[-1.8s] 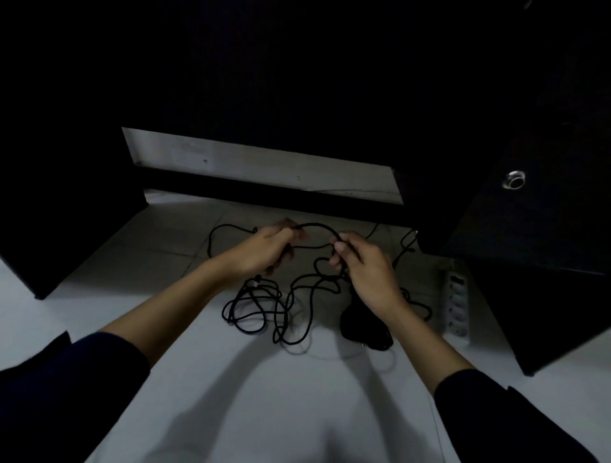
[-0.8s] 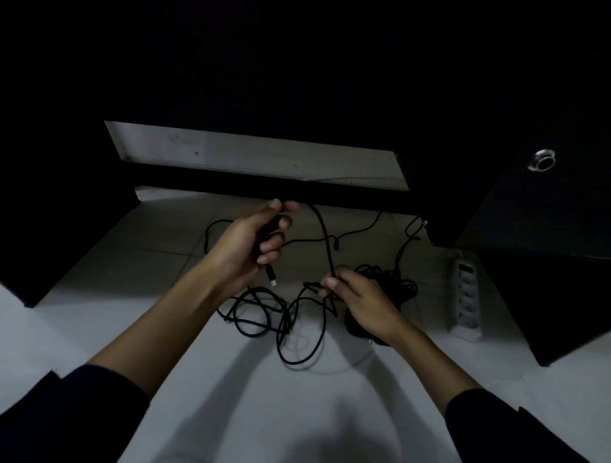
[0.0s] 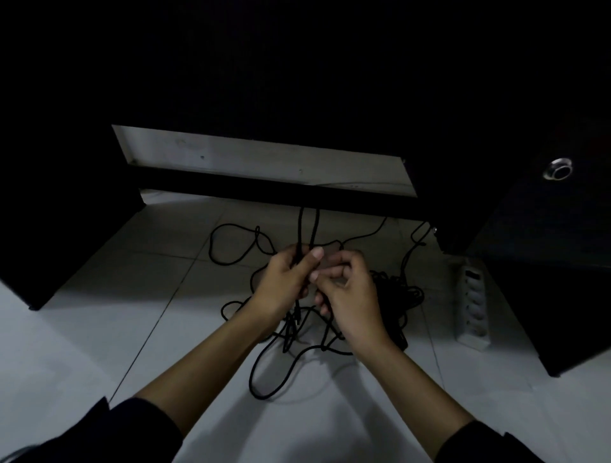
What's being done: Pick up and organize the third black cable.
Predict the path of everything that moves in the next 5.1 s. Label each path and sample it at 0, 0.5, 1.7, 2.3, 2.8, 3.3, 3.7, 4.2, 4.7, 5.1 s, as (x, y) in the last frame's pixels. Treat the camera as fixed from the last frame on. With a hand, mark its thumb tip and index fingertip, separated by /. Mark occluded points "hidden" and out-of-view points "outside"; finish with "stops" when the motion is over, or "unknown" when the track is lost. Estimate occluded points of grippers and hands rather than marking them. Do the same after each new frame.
long black cable: (295, 313) (309, 308) (319, 325) (299, 314) (301, 320) (328, 288) (322, 284) (305, 272) (297, 256) (305, 278)
left hand: (319, 248)/(326, 262) (326, 248)/(332, 273) (337, 290)/(342, 315) (309, 271)/(314, 294) (316, 278)/(316, 290) (349, 286)/(359, 288) (352, 285)/(353, 283) (334, 269)/(338, 271) (316, 249)/(326, 260) (316, 244)/(320, 255)
right hand: (314, 270)/(324, 260) (333, 334)/(328, 348) (323, 315)/(338, 303) (349, 310)/(358, 317) (358, 274)/(352, 273) (345, 253)/(357, 257) (349, 254)/(363, 258) (346, 284)/(344, 280) (341, 306)/(338, 320) (327, 313)/(343, 304)

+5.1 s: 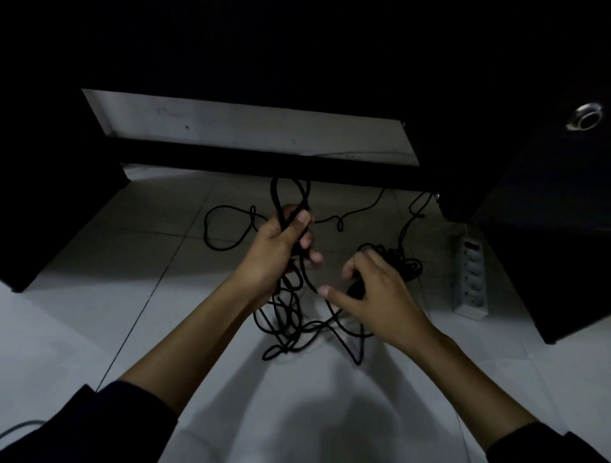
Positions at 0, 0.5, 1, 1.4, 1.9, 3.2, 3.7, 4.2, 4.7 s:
long black cable: (298, 250) (294, 257) (273, 250) (279, 253) (311, 276) (290, 264) (319, 253) (310, 265) (278, 261)
left hand: (308, 213)/(313, 225) (310, 212)/(322, 223) (292, 201)/(299, 217) (305, 219)/(310, 239) (340, 237)/(346, 260) (311, 228)/(317, 249) (344, 247)/(351, 271) (325, 225)/(331, 251) (297, 211)/(300, 231)
right hand: (322, 286)/(339, 277) (319, 292)/(317, 304) (332, 310)/(333, 324) (345, 272)/(332, 271) (317, 273)/(334, 252) (366, 234)/(350, 232) (348, 208)/(347, 210) (340, 242)/(316, 257) (342, 321)/(349, 339)

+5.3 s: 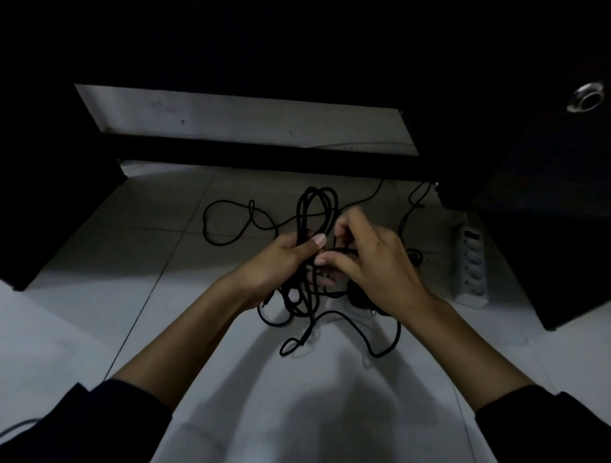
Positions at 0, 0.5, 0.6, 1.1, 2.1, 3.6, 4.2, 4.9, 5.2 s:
long black cable: (305, 263) (294, 249) (285, 239) (290, 261) (311, 246) (284, 248) (302, 237) (300, 254) (286, 235)
left hand: (325, 235)/(336, 258) (328, 246)/(317, 268) (320, 235)/(311, 257) (312, 222)/(304, 249) (334, 239)/(329, 257) (300, 203)/(305, 220) (323, 228)/(328, 246) (334, 261)/(324, 278) (314, 225)/(319, 246)
right hand: (317, 259)/(339, 237) (344, 259)/(353, 255) (355, 256)/(360, 257) (363, 233)/(350, 235) (342, 232)/(343, 235) (332, 312)/(338, 316) (321, 287)/(318, 290) (389, 237)/(370, 225) (377, 254)/(371, 256)

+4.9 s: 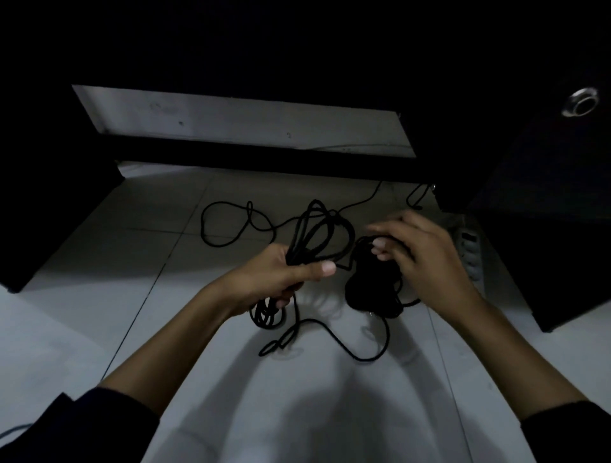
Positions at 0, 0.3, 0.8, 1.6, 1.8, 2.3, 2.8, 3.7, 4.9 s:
long black cable: (298, 256) (283, 237) (306, 241) (330, 248) (343, 248) (346, 259) (382, 260) (351, 268) (369, 258)
left hand: (331, 263)/(321, 280) (311, 227)/(316, 248) (326, 225)/(347, 244) (333, 253)/(337, 265) (325, 259)/(335, 249) (346, 280)/(345, 279) (322, 318)/(316, 326) (360, 290)/(331, 235) (335, 280)/(315, 280)
right hand: (386, 239)/(367, 227) (375, 256)/(369, 258) (347, 220)/(333, 233) (320, 226)/(314, 239) (322, 229)/(308, 251) (347, 226)/(332, 244) (383, 219)/(373, 236) (332, 232)/(327, 261) (348, 226)/(350, 251)

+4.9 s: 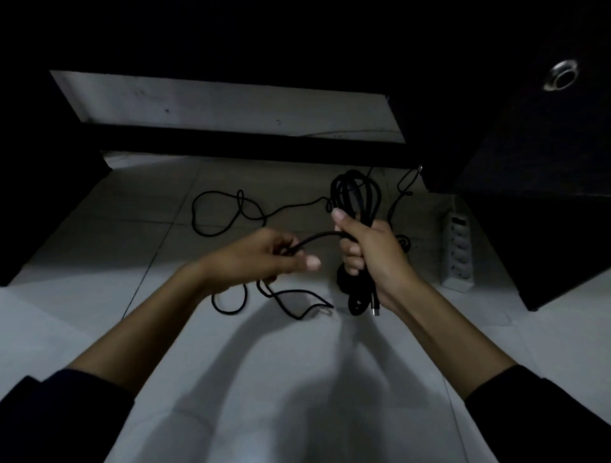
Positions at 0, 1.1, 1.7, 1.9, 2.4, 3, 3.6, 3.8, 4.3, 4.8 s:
long black cable: (357, 239) (334, 242) (356, 237) (365, 223) (368, 235) (362, 229) (363, 224) (368, 225) (400, 230) (371, 225)
left hand: (323, 261)/(305, 262) (308, 188)/(315, 197) (323, 238)/(324, 264) (327, 253)/(338, 271) (334, 287)/(320, 293) (320, 264)/(299, 249) (356, 256)/(327, 217) (354, 250)/(340, 221) (325, 251)/(335, 241) (332, 192)/(343, 212)
right hand: (336, 207)/(338, 233) (295, 251)/(294, 229) (352, 183)/(345, 215) (378, 172)/(363, 190) (368, 175)/(358, 197) (338, 198)/(341, 222) (335, 212)/(335, 239) (336, 219)/(324, 238) (374, 201)/(378, 219) (348, 210)/(338, 241)

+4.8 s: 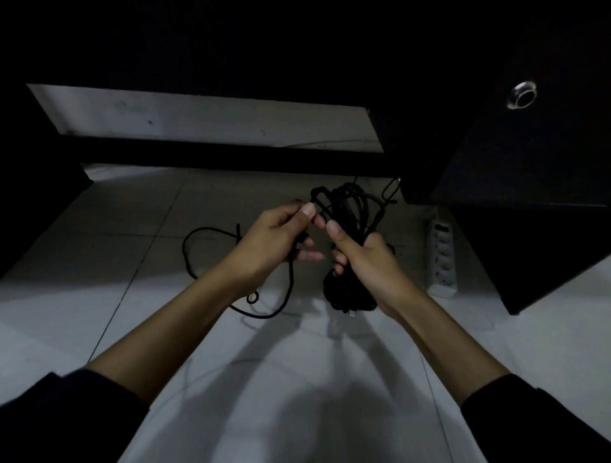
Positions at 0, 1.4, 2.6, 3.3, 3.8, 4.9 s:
long black cable: (351, 237) (367, 236) (356, 220) (337, 225) (343, 227) (326, 219)
left hand: (312, 206)/(323, 225) (305, 304)/(321, 308) (315, 241)/(305, 240) (297, 192)/(290, 170) (338, 192)/(321, 160) (343, 175)/(355, 194)
right hand: (329, 223)/(320, 253) (356, 190)/(359, 211) (326, 210)/(335, 230) (299, 232)/(316, 237) (328, 204)/(324, 224) (306, 245)/(305, 238)

